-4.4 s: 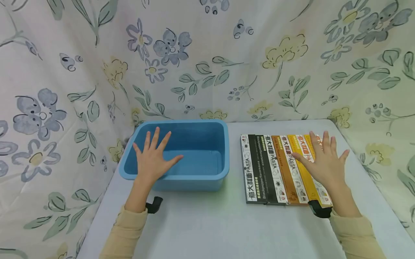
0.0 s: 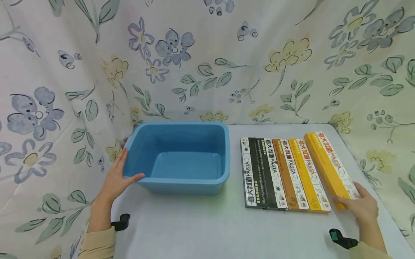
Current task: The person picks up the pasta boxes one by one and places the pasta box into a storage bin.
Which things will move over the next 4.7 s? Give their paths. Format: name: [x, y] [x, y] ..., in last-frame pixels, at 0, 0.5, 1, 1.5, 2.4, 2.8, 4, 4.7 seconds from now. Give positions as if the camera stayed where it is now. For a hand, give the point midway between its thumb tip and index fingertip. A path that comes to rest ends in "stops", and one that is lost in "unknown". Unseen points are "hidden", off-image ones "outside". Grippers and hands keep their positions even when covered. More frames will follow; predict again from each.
yellow pasta box: [331, 169] [330, 163] [320, 156] [307, 153] [280, 153] [270, 154] [230, 160] [203, 158]
right hand: [348, 190] [349, 183] [340, 177] [328, 173] [306, 171] [297, 171] [257, 173] [230, 164]

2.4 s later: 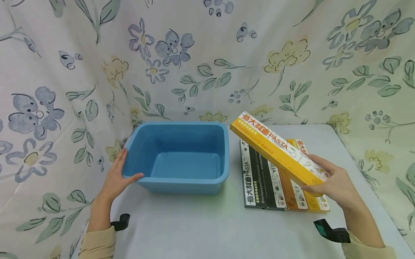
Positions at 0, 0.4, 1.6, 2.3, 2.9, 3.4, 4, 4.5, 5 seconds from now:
yellow pasta box: [279, 153] [269, 154] [229, 159] [203, 157] [194, 156] [185, 158] [176, 163] [174, 166] [175, 169]
right hand: [305, 171] [296, 171] [256, 172] [230, 164] [213, 156] [196, 155] [183, 160] [178, 163] [179, 167]

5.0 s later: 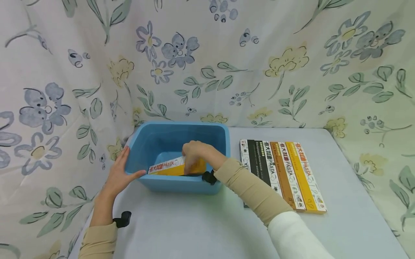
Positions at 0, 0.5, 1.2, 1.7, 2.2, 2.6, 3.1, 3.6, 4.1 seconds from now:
yellow pasta box: [176, 168] [184, 173] stops
right hand: [182, 165] [184, 160] [199, 150] [245, 160] [308, 173] [324, 187] [317, 198] [317, 198] [316, 194]

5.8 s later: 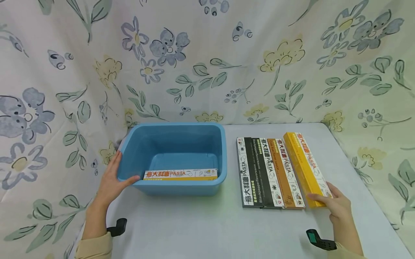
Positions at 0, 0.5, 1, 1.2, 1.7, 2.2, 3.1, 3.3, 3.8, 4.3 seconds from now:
yellow pasta box: [308, 168] [307, 165] [307, 164] [307, 163] [304, 161] [301, 157] [276, 151] [270, 152] [263, 148] [251, 147]
right hand: [319, 188] [320, 185] [321, 184] [321, 184] [320, 183] [317, 181] [295, 172] [291, 173] [286, 169] [277, 166]

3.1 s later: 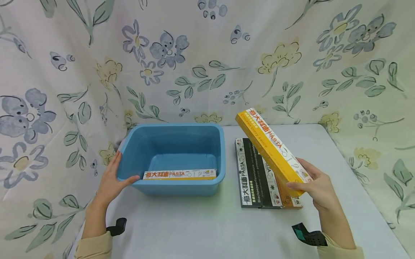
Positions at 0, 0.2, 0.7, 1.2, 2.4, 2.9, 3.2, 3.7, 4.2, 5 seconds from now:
yellow pasta box: [274, 151] [268, 152] [261, 148] [249, 147] [223, 147] [212, 147] [208, 146] [197, 146] [189, 152] [186, 157]
right hand: [293, 172] [288, 172] [284, 168] [274, 166] [249, 159] [239, 157] [236, 155] [224, 151] [214, 153] [201, 153]

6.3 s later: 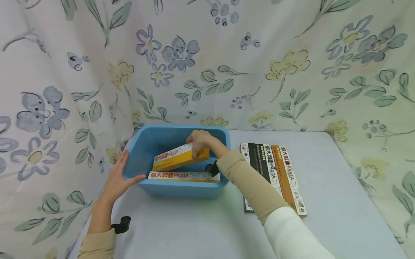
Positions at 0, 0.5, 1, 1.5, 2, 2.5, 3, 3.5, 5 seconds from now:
yellow pasta box: [182, 156] [182, 160] [186, 164] stops
right hand: [188, 151] [188, 153] [193, 145] [213, 133] [241, 136] [264, 157] [283, 175] [295, 192] [299, 199]

